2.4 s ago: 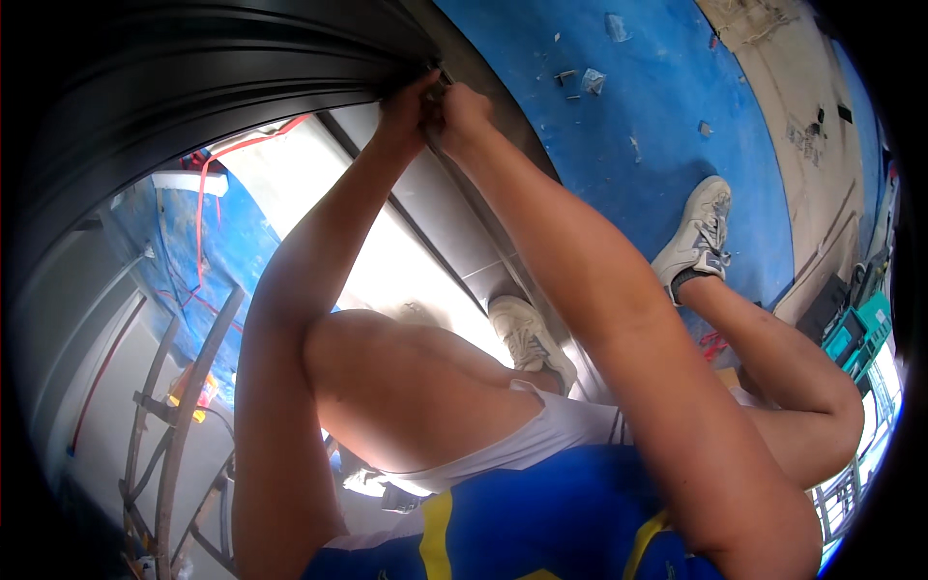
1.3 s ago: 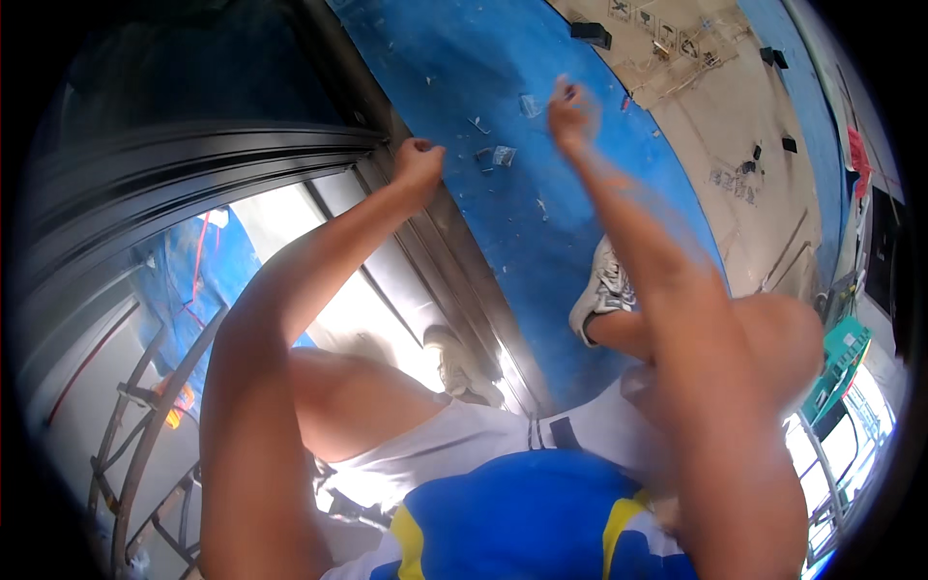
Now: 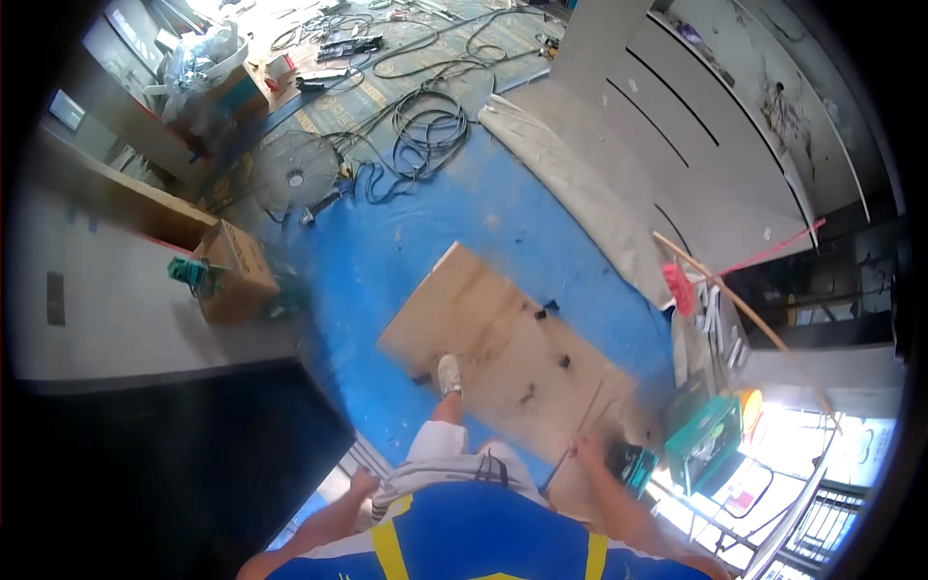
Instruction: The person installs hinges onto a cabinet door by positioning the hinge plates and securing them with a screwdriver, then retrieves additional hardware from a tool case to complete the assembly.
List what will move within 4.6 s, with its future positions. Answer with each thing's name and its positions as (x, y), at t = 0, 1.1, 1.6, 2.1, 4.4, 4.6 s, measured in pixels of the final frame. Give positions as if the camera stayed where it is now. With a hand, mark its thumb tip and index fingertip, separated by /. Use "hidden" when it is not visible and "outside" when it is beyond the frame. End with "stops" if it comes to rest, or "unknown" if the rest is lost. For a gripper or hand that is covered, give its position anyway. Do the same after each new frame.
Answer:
left hand: (379, 476)/(366, 467) (400, 185)/(395, 189) (432, 34)/(432, 37) (416, 47)/(414, 52) outside outside
right hand: (573, 436)/(571, 440) (592, 140)/(591, 147) (580, 96)/(582, 99) (553, 17)/(552, 21) (642, 15)/(641, 16) (650, 14)/(648, 15)

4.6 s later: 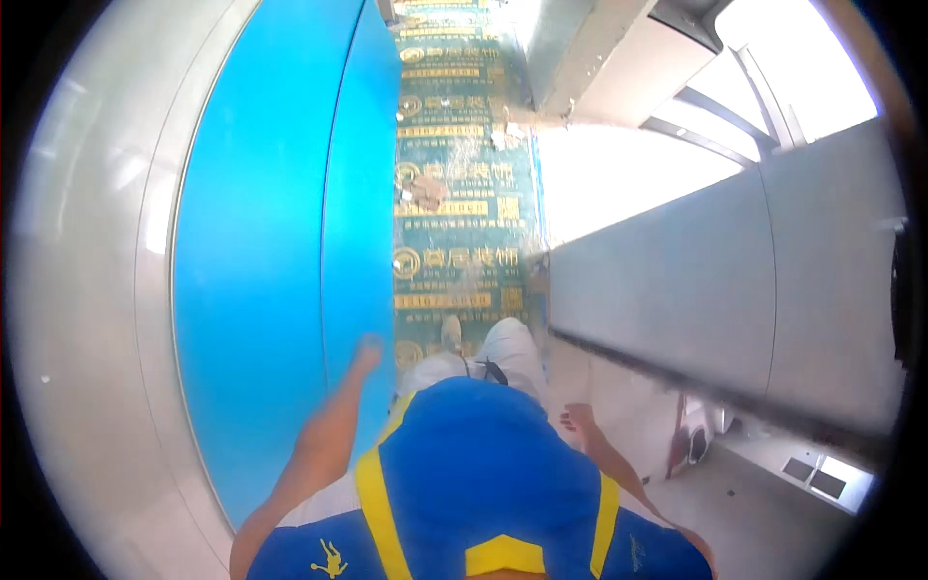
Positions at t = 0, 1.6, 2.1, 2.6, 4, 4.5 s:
left hand: (379, 337)/(375, 338) (391, 40)/(391, 42) outside outside outside outside
right hand: (564, 401)/(562, 406) (524, 10)/(525, 13) outside outside outside outside

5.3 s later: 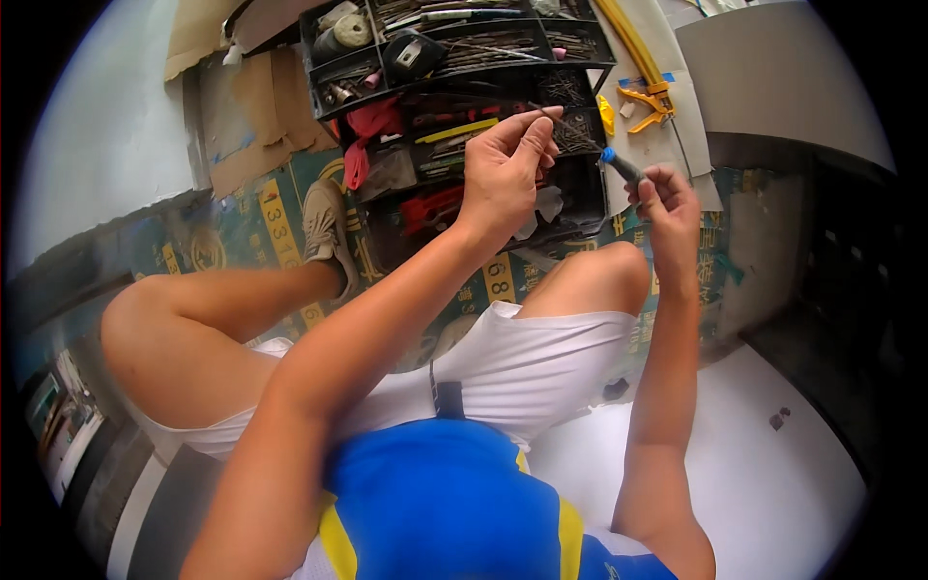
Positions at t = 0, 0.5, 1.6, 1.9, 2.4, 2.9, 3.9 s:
blue and black screwdriver: (615, 161) (639, 171) hidden hidden hidden (42, 346) hidden
left hand: (552, 124)/(562, 116) (564, 121)/(576, 123) (172, 533)/(177, 529) (231, 534)/(241, 536) (112, 488)/(117, 485) (245, 540)/(249, 542) (131, 474)/(132, 474)
right hand: (639, 177)/(639, 173) (661, 199)/(675, 186) (677, 494)/(678, 519) (618, 509)/(610, 524) (55, 391)/(58, 408) (45, 353)/(48, 351) (43, 372)/(44, 370)

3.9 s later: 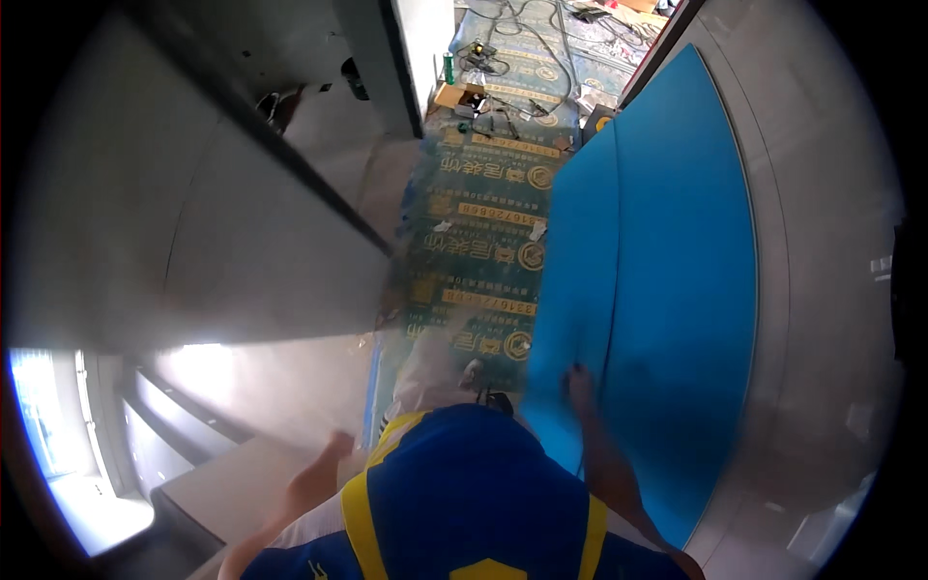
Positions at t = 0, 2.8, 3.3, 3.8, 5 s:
left hand: (347, 449)/(347, 449) outside outside outside outside
right hand: (568, 365)/(566, 371) outside outside outside outside

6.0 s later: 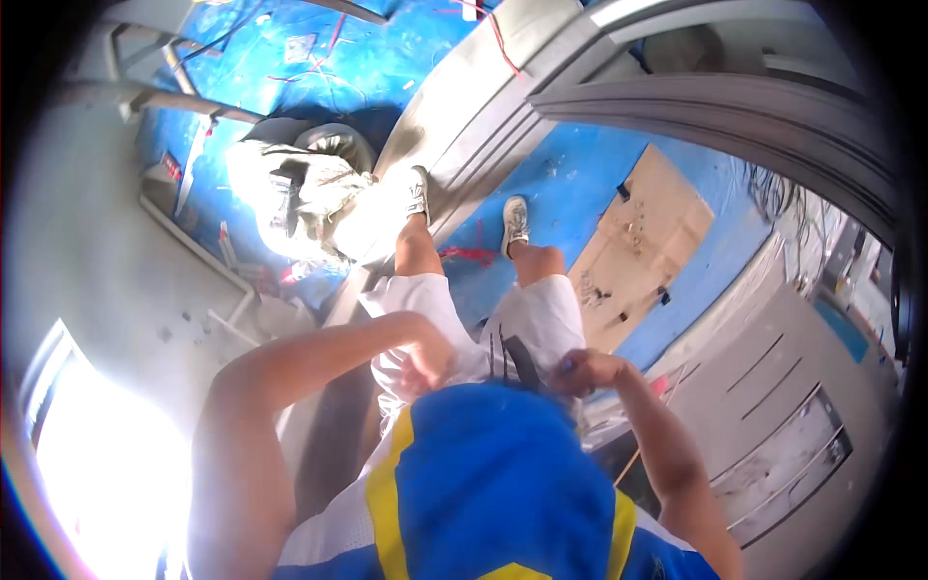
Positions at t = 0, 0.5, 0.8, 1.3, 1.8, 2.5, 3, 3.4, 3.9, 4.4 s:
blue and black screwdriver: (566, 365) (505, 205) (515, 157) (526, 140) stops
left hand: (442, 383)/(438, 386) (519, 184)/(516, 191) (530, 141)/(528, 148) (535, 127)/(536, 132) stops
right hand: (560, 378)/(564, 381) (503, 200)/(501, 204) (516, 157)/(513, 158) (526, 140)/(520, 140) (525, 138)/(520, 137) (522, 137)/(516, 137) (516, 142)/(513, 143) stops

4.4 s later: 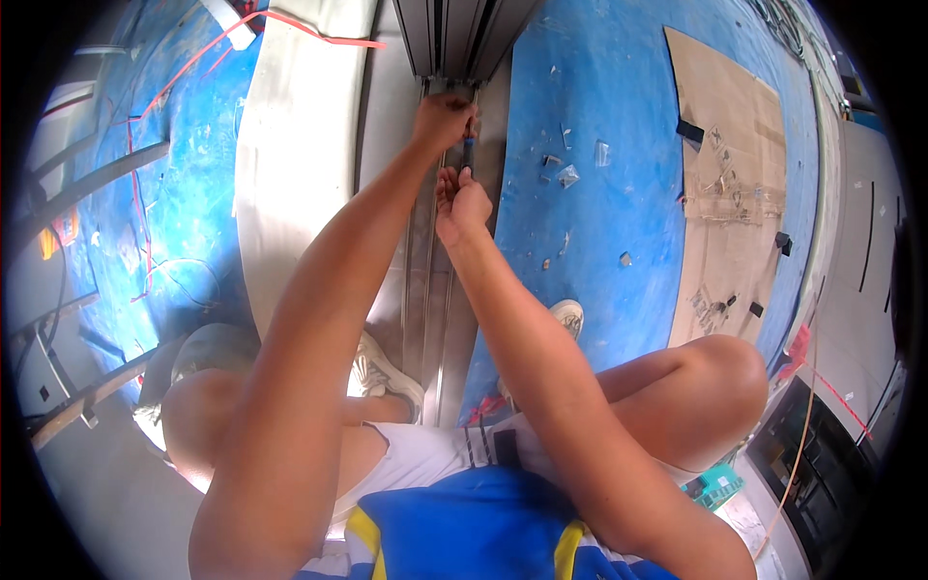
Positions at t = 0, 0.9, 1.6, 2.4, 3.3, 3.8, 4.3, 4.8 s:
blue and black screwdriver: (468, 145) (470, 143) (475, 179) (628, 183) (684, 195) (683, 185) (714, 188) hidden
small metal screw fitting: (552, 159) (552, 159) (552, 159) (556, 160) (605, 149) (609, 145) (650, 147) hidden
left hand: (477, 106)/(476, 112) (477, 106)/(475, 112) (492, 120)/(489, 126) (536, 185)/(542, 183) (595, 156)/(606, 159) (595, 148)/(607, 153) (635, 147)/(641, 156) unknown
right hand: (468, 170)/(456, 170) (472, 170)/(459, 172) (479, 157)/(470, 170) (631, 189)/(629, 202) (694, 204)/(693, 185) (692, 195)/(691, 179) (724, 197)/(722, 182) unknown

